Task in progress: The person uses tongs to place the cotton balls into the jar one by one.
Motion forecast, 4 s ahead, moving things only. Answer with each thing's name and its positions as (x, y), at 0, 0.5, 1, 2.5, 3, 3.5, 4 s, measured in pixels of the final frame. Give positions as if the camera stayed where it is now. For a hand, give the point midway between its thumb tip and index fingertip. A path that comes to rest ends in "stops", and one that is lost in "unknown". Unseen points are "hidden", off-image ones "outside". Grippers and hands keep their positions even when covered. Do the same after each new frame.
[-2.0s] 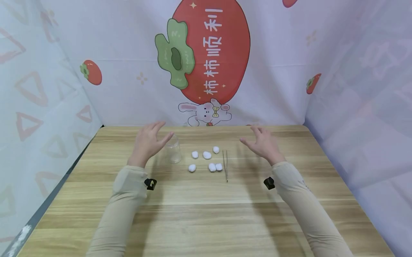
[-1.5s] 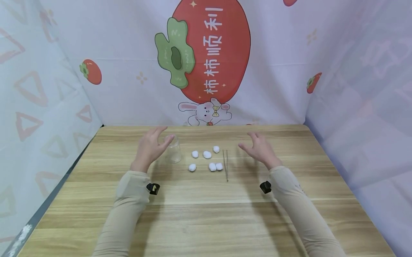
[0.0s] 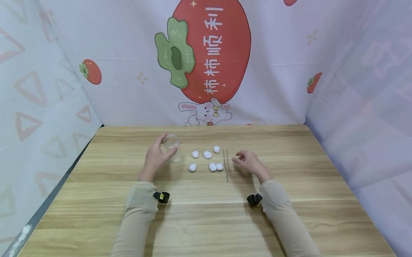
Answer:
right hand: (234, 158) (233, 163) (230, 167) (225, 171) (226, 171) (228, 170) (230, 167)

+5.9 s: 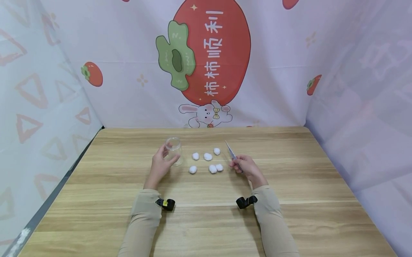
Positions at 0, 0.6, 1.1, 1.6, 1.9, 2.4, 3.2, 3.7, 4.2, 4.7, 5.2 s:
metal tongs: (234, 157) (233, 158) (230, 161) (229, 161) (229, 161) (228, 161) (228, 158) (228, 158) (224, 155) (221, 156) (217, 153)
white cotton ball: (217, 151) (217, 151) (217, 151) (217, 151) (217, 151) (216, 151) (217, 149) (216, 148) (212, 146) (209, 146) (204, 144)
right hand: (232, 162) (231, 162) (230, 165) (229, 165) (228, 165) (228, 164) (229, 162) (229, 161) (227, 160) (224, 160) (220, 158)

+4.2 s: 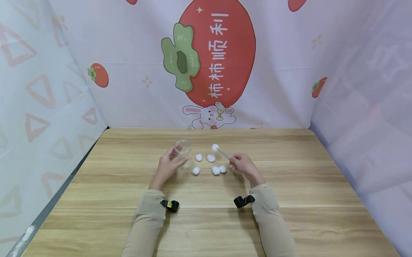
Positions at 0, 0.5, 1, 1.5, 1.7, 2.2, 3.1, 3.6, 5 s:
metal tongs: (227, 157) (224, 157) (220, 154) (218, 152) (216, 152) (211, 150) (203, 150) (199, 151) (199, 151)
white cotton ball: (215, 148) (212, 148) (207, 145) (204, 145) (202, 144) (197, 143) (189, 143) (184, 144) (185, 159)
right hand: (230, 162) (227, 162) (224, 159) (221, 158) (219, 158) (215, 156) (207, 156) (202, 158) (202, 157)

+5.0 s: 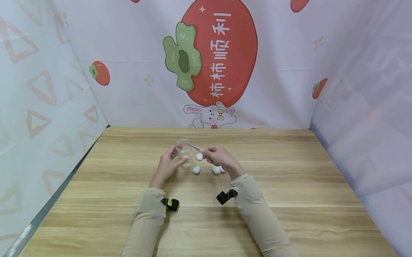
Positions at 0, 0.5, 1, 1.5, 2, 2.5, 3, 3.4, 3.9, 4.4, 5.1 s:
metal tongs: (200, 150) (202, 150) (205, 152) (209, 155) (211, 159) (212, 161) (213, 166) (213, 170) (213, 171) (213, 173) (211, 175)
right hand: (203, 156) (205, 157) (208, 158) (212, 162) (213, 166) (215, 168) (216, 172) (216, 175) (217, 176) (217, 179) (215, 180)

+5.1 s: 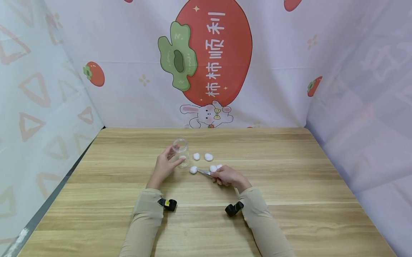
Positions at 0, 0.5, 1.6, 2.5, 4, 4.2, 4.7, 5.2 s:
metal tongs: (208, 174) (206, 174) (204, 176) (205, 172) (209, 163) (210, 161) (209, 157) (207, 153)
white cotton ball: (193, 170) (192, 169) (189, 168) (191, 165) (194, 154) (194, 152) (193, 148) (191, 145)
right hand: (212, 179) (209, 180) (207, 180) (209, 177) (214, 168) (214, 167) (213, 164) (211, 160)

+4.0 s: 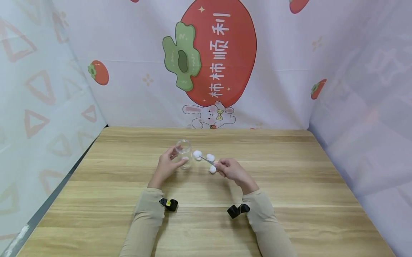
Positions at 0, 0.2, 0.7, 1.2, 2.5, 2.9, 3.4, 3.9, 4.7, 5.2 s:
metal tongs: (212, 163) (212, 162) (211, 158) (209, 154) (201, 152) (200, 153) (200, 153) (201, 153) (206, 155) (209, 156)
white cotton ball: (197, 154) (197, 153) (196, 149) (194, 145) (185, 143) (185, 153) (185, 163) stops
right hand: (216, 169) (216, 168) (215, 165) (213, 161) (204, 158) (204, 160) (204, 160) (205, 160) (209, 161) (212, 163)

